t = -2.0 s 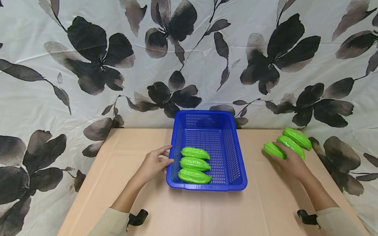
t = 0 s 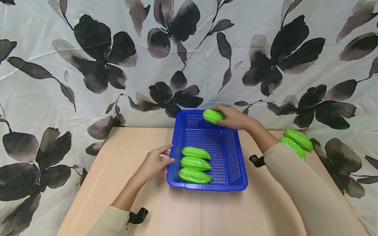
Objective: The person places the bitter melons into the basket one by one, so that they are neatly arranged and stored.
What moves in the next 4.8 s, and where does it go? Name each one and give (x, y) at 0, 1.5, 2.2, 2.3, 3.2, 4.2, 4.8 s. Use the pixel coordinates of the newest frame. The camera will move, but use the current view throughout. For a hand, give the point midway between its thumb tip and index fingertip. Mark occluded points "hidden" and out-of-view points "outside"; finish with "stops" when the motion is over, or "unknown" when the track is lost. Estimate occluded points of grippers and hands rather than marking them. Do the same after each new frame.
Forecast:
green bitter melon: (215, 117) (195, 141) stops
right hand: (213, 116) (193, 141) stops

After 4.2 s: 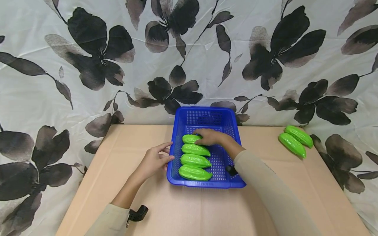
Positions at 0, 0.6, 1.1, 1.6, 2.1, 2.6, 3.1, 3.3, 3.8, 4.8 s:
right hand: (192, 139) (193, 138) (197, 131) (211, 121) (242, 116) (277, 121) (292, 135) (293, 138) (294, 140) (294, 142)

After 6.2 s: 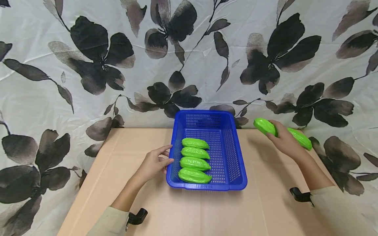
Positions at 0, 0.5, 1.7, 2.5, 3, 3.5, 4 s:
green bitter melon: (266, 128) (248, 118) (195, 118) (195, 129) (196, 133) (194, 134) (192, 134)
right hand: (268, 126) (249, 117) (196, 118) (196, 128) (197, 133) (196, 133) (194, 132)

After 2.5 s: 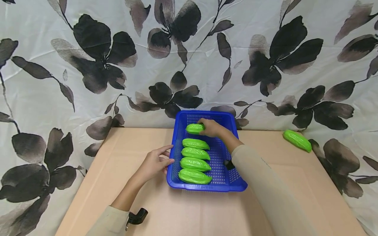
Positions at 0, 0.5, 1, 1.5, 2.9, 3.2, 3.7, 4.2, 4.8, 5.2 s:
right hand: (197, 129) (198, 133) (197, 134) (195, 133) (202, 129) (209, 125) (242, 128) (276, 129) (301, 132) (300, 138)

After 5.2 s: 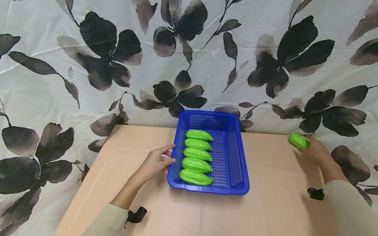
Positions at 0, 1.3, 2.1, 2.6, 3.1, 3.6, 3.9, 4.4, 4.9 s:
green bitter melon: (300, 142) (295, 141) (266, 128) (246, 120) (226, 114) (214, 114) (207, 118) (202, 126) (199, 128)
right hand: (306, 142) (299, 140) (268, 127) (248, 117) (227, 111) (215, 112) (208, 116) (204, 124) (202, 126)

